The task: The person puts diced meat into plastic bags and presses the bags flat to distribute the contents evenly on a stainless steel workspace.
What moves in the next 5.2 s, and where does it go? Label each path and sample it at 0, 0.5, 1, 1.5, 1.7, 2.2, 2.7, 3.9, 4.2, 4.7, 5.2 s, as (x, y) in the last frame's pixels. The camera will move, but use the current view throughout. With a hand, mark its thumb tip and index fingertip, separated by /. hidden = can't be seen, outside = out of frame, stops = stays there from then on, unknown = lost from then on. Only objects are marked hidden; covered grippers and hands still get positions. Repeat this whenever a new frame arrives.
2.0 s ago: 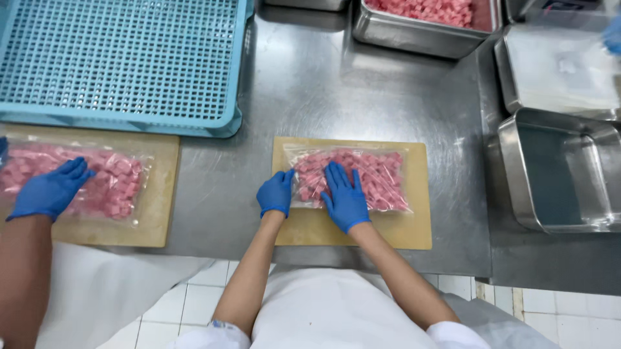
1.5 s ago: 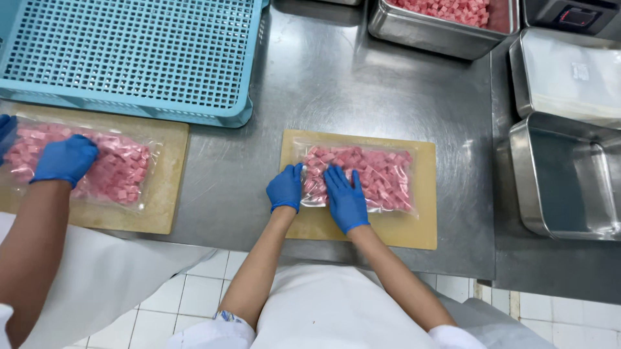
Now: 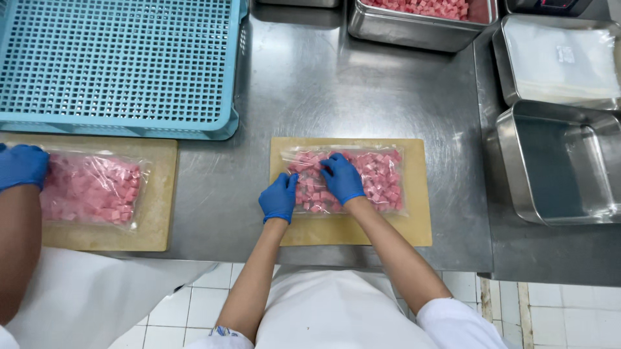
left hand: (296, 175)/(289, 187) (296, 177)/(289, 188) (294, 177)/(291, 186) (295, 176)/(291, 186) (295, 176)/(291, 186) (296, 175)/(291, 187) (294, 179)/(290, 189) (292, 182)/(290, 192) stops
right hand: (321, 171)/(320, 164) (322, 173)/(319, 170) (323, 172)/(321, 170) (328, 200)/(325, 190) (328, 191)/(324, 184) (323, 186)/(322, 184) (354, 185)/(355, 176) (333, 193)/(329, 187) (333, 195)/(331, 195) (354, 182)/(357, 163) (334, 188)/(341, 165)

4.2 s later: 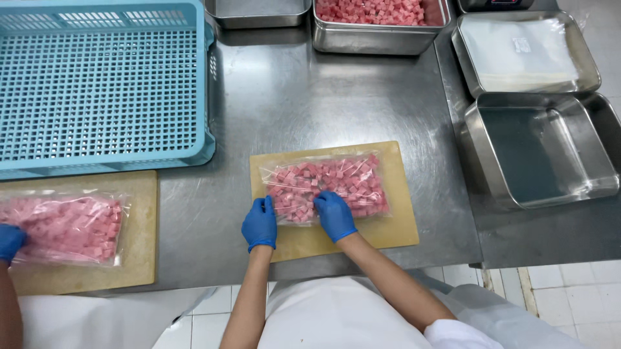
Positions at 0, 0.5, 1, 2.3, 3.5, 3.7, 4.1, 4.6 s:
right hand: (317, 205)/(314, 205) (333, 190)/(335, 171) (315, 198)/(319, 175) (345, 181)/(357, 163) (325, 198)/(324, 190) (326, 195)/(324, 187) (330, 199)/(327, 193) (319, 203)/(316, 198)

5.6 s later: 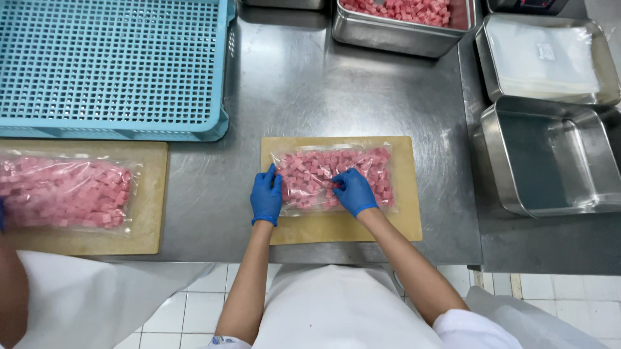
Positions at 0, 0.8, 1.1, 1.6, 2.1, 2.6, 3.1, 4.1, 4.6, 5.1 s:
right hand: (335, 189)/(334, 181) (336, 184)/(332, 183) (337, 187)/(334, 182) (333, 194)/(332, 191) (331, 202)/(327, 199) (354, 187)/(361, 165) (354, 195)/(358, 176) (349, 164)/(347, 159) (346, 164)/(342, 160) (344, 173)/(339, 166)

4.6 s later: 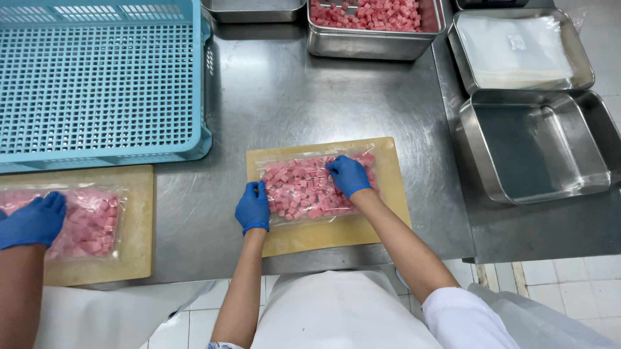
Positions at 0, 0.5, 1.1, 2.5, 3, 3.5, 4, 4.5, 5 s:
right hand: (331, 171)/(327, 168) (329, 180)/(324, 174) (362, 168)/(362, 160) (355, 169)/(350, 169) (355, 180)/(348, 172) (336, 198)/(331, 192) (329, 189)/(325, 186) (324, 205)/(321, 199) (359, 192)/(355, 187)

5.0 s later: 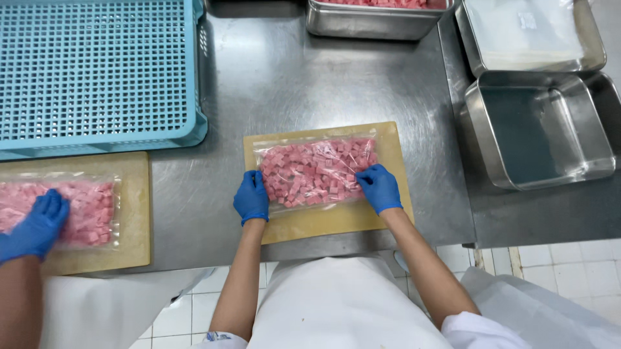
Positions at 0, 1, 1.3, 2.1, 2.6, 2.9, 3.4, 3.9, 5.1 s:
right hand: (360, 180)/(356, 174) (353, 176)/(351, 172) (345, 182)/(342, 180) (341, 191)/(340, 187) (338, 186)/(335, 183) (339, 184)/(335, 182) (338, 184)/(334, 181) (362, 179)/(356, 171) (364, 166)/(362, 163)

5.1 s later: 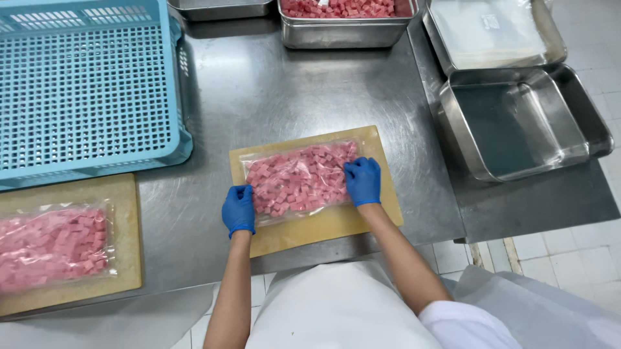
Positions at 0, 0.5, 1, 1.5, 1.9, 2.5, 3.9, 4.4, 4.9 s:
right hand: (347, 170)/(344, 167) (348, 170)/(349, 152) (358, 170)/(359, 162) (352, 177)/(356, 176) (352, 178)/(355, 179) (351, 177)/(361, 173) (347, 163)/(350, 158) (351, 182)/(351, 176) (346, 170)/(346, 166)

